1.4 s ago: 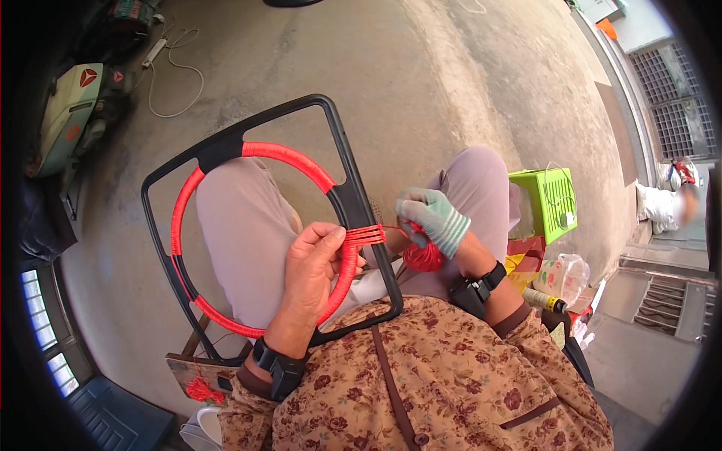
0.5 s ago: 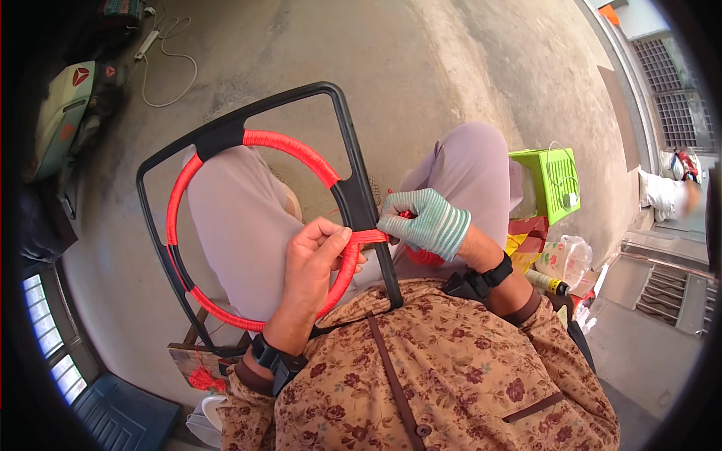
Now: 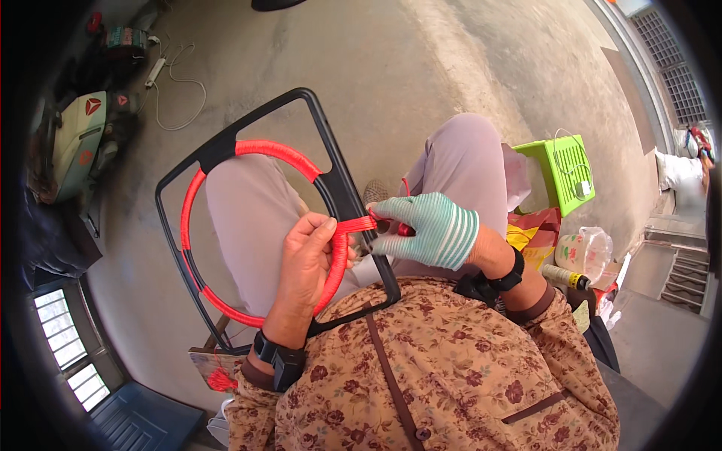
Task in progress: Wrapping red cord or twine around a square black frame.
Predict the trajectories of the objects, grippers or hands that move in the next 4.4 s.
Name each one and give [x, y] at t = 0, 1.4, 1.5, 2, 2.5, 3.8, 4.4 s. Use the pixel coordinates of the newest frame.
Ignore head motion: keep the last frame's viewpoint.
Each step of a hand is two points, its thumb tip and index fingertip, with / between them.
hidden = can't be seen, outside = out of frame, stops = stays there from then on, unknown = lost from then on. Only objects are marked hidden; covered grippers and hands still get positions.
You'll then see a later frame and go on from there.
bundle of red cord: [404, 228] [328, 145] [324, 156] [297, 178] [302, 182] [411, 224] [401, 231]
left hand: [330, 221]/[333, 227] [285, 207]/[310, 186] [305, 209]/[312, 192] [318, 206]/[324, 198] [319, 204]/[324, 197] [332, 210]/[336, 202] [340, 213]/[336, 210]
right hand: [381, 232]/[383, 221] [322, 238]/[298, 189] [344, 221]/[326, 172] [355, 204]/[349, 200] [413, 139]/[409, 129] [385, 206]/[386, 206] [378, 220]/[383, 221]

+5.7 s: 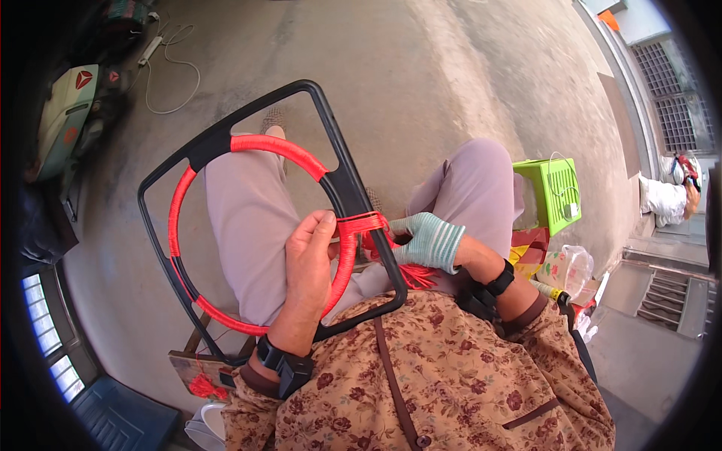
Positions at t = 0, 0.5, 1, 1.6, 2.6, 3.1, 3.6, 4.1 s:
bundle of red cord: [397, 262] [368, 248] [369, 248] [368, 233] [338, 222] [333, 218] [326, 215] [336, 221]
left hand: [330, 215]/[341, 218] [341, 221]/[346, 211] [341, 221]/[345, 211] [339, 220]/[342, 217] [326, 215]/[328, 210] [328, 218]/[328, 213] [314, 219]/[313, 210] [318, 248]/[312, 235]
right hand: [384, 257]/[384, 243] [362, 234]/[359, 213] [361, 235]/[354, 207] [395, 165]/[378, 167] [402, 175]/[381, 157] [392, 181]/[382, 155] [374, 206]/[365, 169] [354, 243]/[344, 183]

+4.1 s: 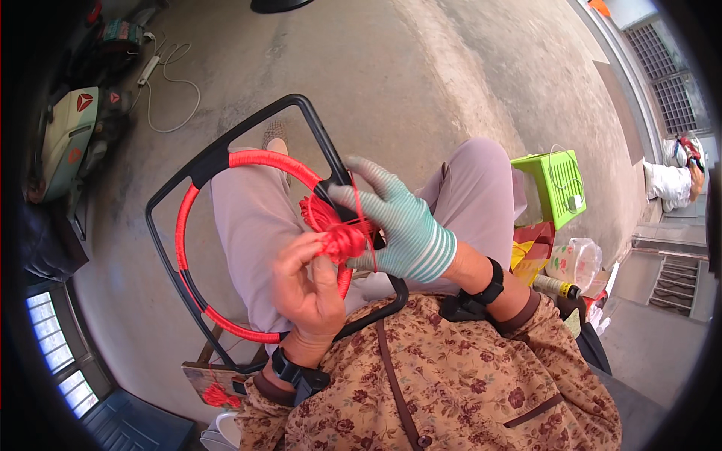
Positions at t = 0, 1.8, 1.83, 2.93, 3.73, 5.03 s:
bundle of red cord: [334, 229] [431, 208] [434, 207] [433, 163] [387, 189] [443, 237]
left hand: [318, 256]/[312, 243] [340, 228]/[342, 235] [338, 230]/[340, 237] [313, 218]/[338, 206] [307, 220]/[341, 214] [351, 231]/[347, 228]
right hand: [354, 249]/[339, 191] [423, 175]/[420, 191] [430, 173]/[426, 186] [443, 166]/[437, 143] [400, 194]/[394, 193] [425, 234]/[427, 240]

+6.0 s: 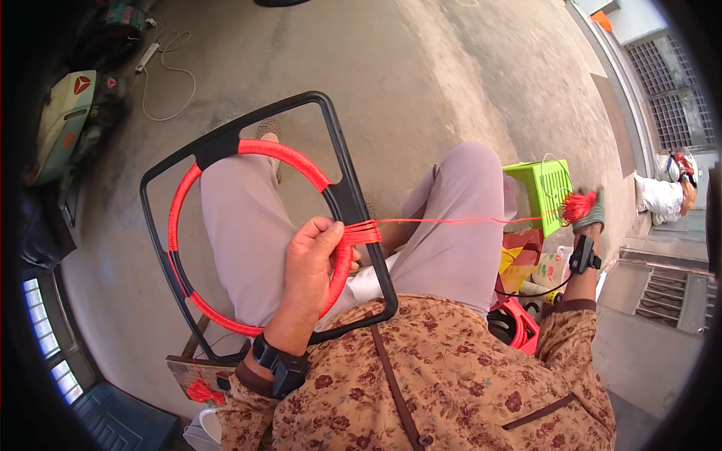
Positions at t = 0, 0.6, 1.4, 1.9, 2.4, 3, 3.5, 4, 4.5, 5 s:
bundle of red cord: [579, 206] [369, 242] [490, 185] [444, 206] [474, 205] [406, 220] [414, 209] [353, 185] [306, 200] [516, 187]
left hand: [337, 225]/[338, 227] [326, 229]/[326, 218] [331, 222]/[330, 219] [332, 221]/[335, 224] [322, 219]/[328, 222] [324, 220]/[330, 223] [331, 226]/[335, 231] [307, 215]/[308, 197] [323, 221]/[321, 207] [324, 219]/[330, 207]
right hand: [595, 191]/[584, 189] [358, 222]/[362, 171] [495, 173]/[494, 167] [431, 178]/[416, 175] [452, 195]/[456, 202] [387, 206]/[384, 213] [409, 178]/[411, 198] [365, 194]/[349, 169] [354, 220]/[347, 210] [536, 148]/[523, 152]

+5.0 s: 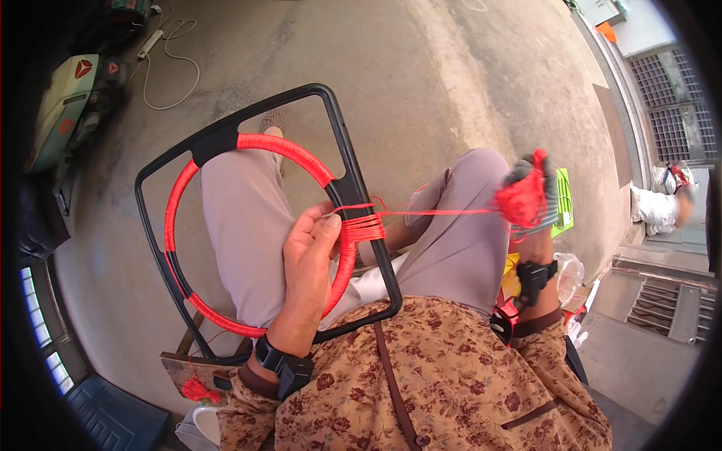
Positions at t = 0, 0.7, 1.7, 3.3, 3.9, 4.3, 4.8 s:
bundle of red cord: [523, 195] [421, 222] [414, 263] [328, 216] [368, 194] [399, 195] [397, 209]
left hand: [333, 217]/[339, 205] [342, 221]/[342, 217] [337, 214]/[344, 221] [327, 224]/[315, 210] [328, 221]/[318, 206] [335, 215]/[335, 204] [337, 213]/[341, 214]
right hand: [546, 159]/[533, 161] [392, 209]/[396, 218] [409, 263]/[402, 244] [354, 234]/[355, 176] [363, 206]/[356, 176] [396, 198]/[390, 171] [404, 200]/[401, 184]

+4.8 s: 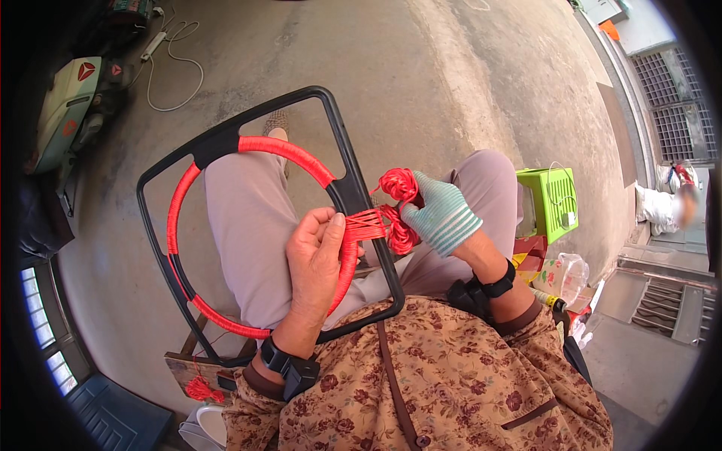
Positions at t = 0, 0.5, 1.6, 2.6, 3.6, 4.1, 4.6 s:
bundle of red cord: [399, 211] [426, 192] [442, 220] [431, 225] [437, 218] [434, 220] [445, 211]
right hand: [406, 201]/[403, 185] [422, 181]/[419, 172] [432, 215]/[433, 202] [423, 225]/[425, 212] [430, 216]/[429, 199] [426, 218]/[426, 204] [437, 207]/[437, 190]

